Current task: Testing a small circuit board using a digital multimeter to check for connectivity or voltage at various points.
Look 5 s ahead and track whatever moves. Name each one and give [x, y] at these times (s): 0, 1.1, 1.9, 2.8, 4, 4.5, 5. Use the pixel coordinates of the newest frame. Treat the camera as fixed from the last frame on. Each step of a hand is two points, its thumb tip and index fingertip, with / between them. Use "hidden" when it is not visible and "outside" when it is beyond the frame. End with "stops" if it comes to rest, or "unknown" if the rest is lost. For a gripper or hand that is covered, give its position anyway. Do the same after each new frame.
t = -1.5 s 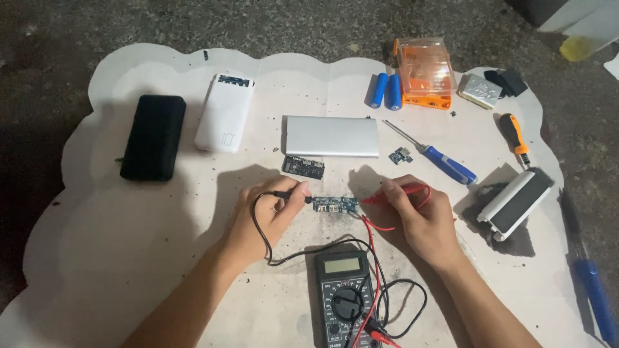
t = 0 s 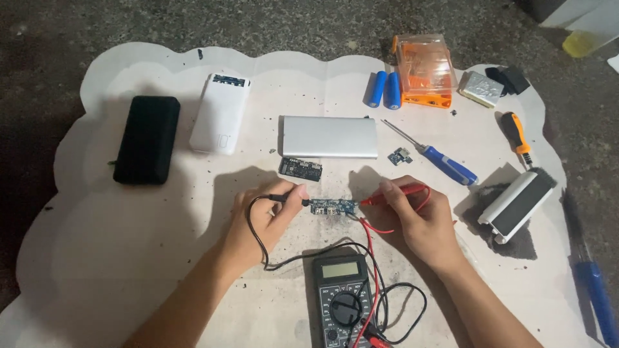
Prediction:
right hand: [381, 185]/[373, 197] [382, 189]/[375, 196] [371, 189]/[363, 199] [373, 190]/[364, 196] [374, 188]/[367, 194] [373, 191]/[366, 200] [372, 196]/[365, 200]

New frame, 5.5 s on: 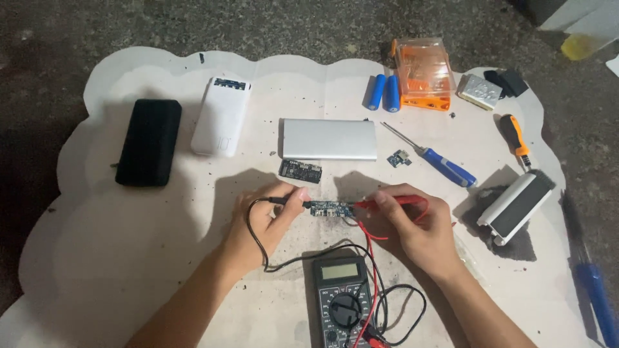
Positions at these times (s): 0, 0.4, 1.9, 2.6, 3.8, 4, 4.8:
red multimeter probe: [385, 202] [385, 205] [367, 210] [369, 206] [369, 201] [367, 205] [377, 200]
right hand: [375, 196]/[368, 198] [374, 200]/[367, 202] [352, 204]/[348, 211] [345, 201]/[340, 213] [349, 197]/[348, 218] [349, 198]/[347, 221] [364, 196]/[361, 195]

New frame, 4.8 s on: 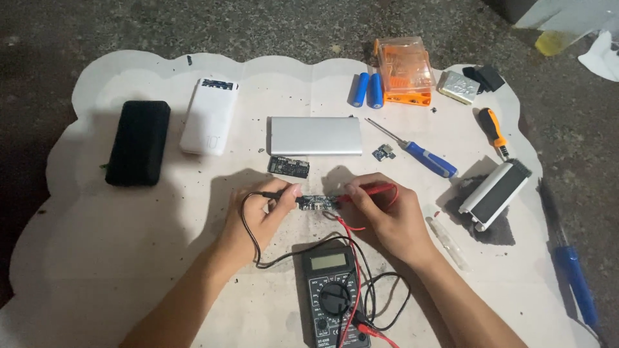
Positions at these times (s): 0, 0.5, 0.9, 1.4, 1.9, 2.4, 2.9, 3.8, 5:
red multimeter probe: [361, 193] [367, 186] [366, 186] [367, 186] [366, 186] [360, 191] [346, 192] [329, 227] [371, 195]
left hand: [297, 188]/[296, 197] [297, 188]/[298, 199] [297, 190]/[295, 198] [289, 180]/[296, 196] [292, 182]/[294, 196] [287, 180]/[291, 193] [289, 183]/[289, 195] [289, 184]/[287, 200] [297, 186]/[298, 202]
right hand: [349, 190]/[346, 189] [358, 180]/[352, 185] [363, 178]/[351, 195] [355, 177]/[349, 187] [355, 176]/[347, 187] [347, 187]/[339, 192] [338, 190]/[330, 197] [315, 226]/[313, 212] [357, 183]/[355, 203]

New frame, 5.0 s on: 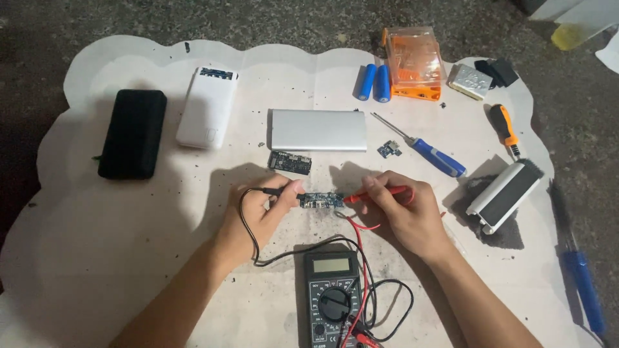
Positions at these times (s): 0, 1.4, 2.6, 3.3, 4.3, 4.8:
black multimeter probe: [281, 192] [280, 192] [290, 183] [273, 181] [279, 187] [280, 187]
left hand: [298, 183]/[298, 199] [296, 185]/[298, 204] [300, 170]/[308, 185] [280, 169]/[289, 181] [289, 177]/[295, 189] [290, 177]/[294, 191]

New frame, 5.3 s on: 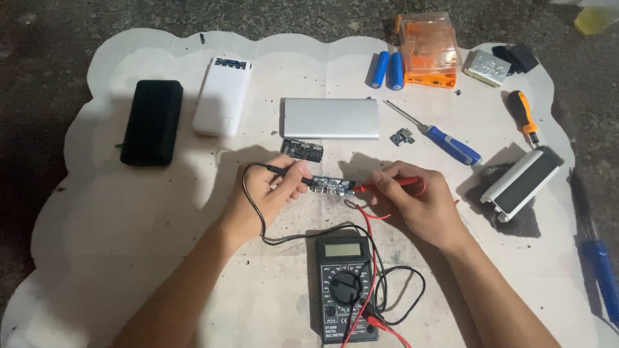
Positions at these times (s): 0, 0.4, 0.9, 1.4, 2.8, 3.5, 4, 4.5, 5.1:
small blue circuit board with USB ports: [333, 186] [334, 190] [333, 199] [321, 205] [327, 208] [326, 200] stops
black multimeter probe: [291, 175] [294, 179] [293, 180] [291, 178] [297, 178] [294, 177] [297, 188] [299, 195] [300, 196]
red multimeter probe: [387, 184] [399, 178] [382, 193] [370, 206] [369, 207] [365, 205] [366, 206] [371, 204] [370, 202]
left hand: [303, 164]/[306, 181] [303, 169]/[305, 185] [303, 170]/[303, 186] [300, 167]/[302, 185] [304, 166]/[311, 180] [301, 167]/[305, 182] [309, 181]/[308, 198] [311, 187]/[308, 206] [311, 190]/[307, 209]
right hand: [368, 176]/[367, 189] [393, 164]/[389, 178] [364, 186]/[363, 199] [350, 204]/[350, 217] [352, 212]/[349, 215] [352, 213]/[345, 207] [350, 211]/[339, 203] [357, 213]/[349, 206] [359, 211]/[353, 203]

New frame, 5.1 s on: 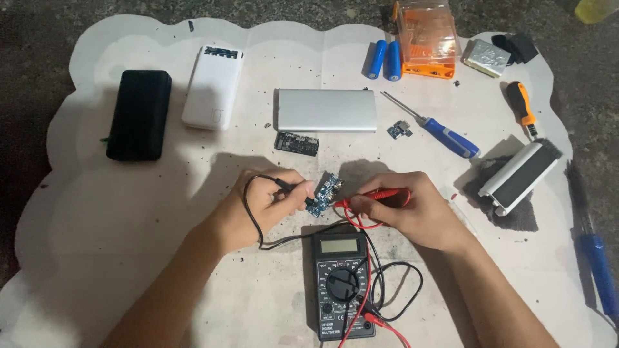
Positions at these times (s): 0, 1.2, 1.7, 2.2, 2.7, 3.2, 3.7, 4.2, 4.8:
small blue circuit board with USB ports: [323, 193] [324, 193] [321, 194] [318, 191] [319, 187] [320, 188] [318, 176] [318, 172] [317, 170]
black multimeter probe: [295, 191] [304, 198] [299, 194] [290, 188] [292, 187] [288, 185] [280, 175] [275, 163] [272, 158]
red multimeter probe: [368, 197] [353, 194] [356, 161] [365, 166] [354, 180] [358, 160] [361, 156] [362, 151] [360, 150]
left hand: [306, 185]/[303, 205] [311, 194]/[300, 213] [308, 191]/[299, 208] [301, 179]/[291, 202] [306, 184]/[277, 201] [301, 178]/[293, 194] [294, 166]/[292, 179] [287, 153]/[287, 171] [283, 145]/[287, 163]
right hand: [356, 206]/[350, 198] [337, 199]/[338, 193] [341, 170]/[350, 178] [351, 172]/[351, 178] [334, 186]/[345, 192] [348, 165]/[348, 178] [349, 162]/[351, 172] [349, 154]/[352, 163] [346, 151]/[354, 161]

